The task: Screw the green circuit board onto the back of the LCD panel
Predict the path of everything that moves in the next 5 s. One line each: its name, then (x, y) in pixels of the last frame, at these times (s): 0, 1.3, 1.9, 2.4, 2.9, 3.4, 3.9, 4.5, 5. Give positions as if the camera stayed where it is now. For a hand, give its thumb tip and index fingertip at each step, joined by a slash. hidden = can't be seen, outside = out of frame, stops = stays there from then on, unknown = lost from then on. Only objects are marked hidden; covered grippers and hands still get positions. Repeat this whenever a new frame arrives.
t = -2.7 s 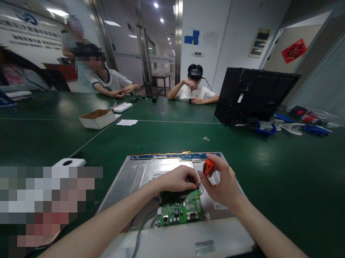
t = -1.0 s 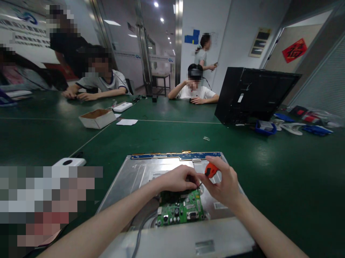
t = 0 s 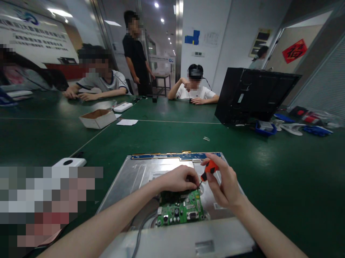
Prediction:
right hand: (210, 174)/(205, 156) (204, 172)/(206, 157) (207, 172)/(204, 158) (207, 168)/(202, 159) (205, 171)/(214, 162) (208, 173)/(208, 161) (208, 171)/(212, 161) (207, 173)/(216, 166) (209, 168)/(211, 157)

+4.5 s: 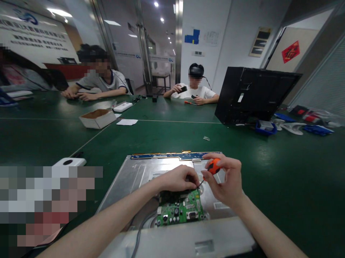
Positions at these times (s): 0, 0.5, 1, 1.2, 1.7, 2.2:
right hand: (206, 173)/(216, 166) (209, 167)/(211, 157) (206, 170)/(216, 162) (208, 169)/(215, 159) (206, 170)/(212, 159) (207, 168)/(207, 158)

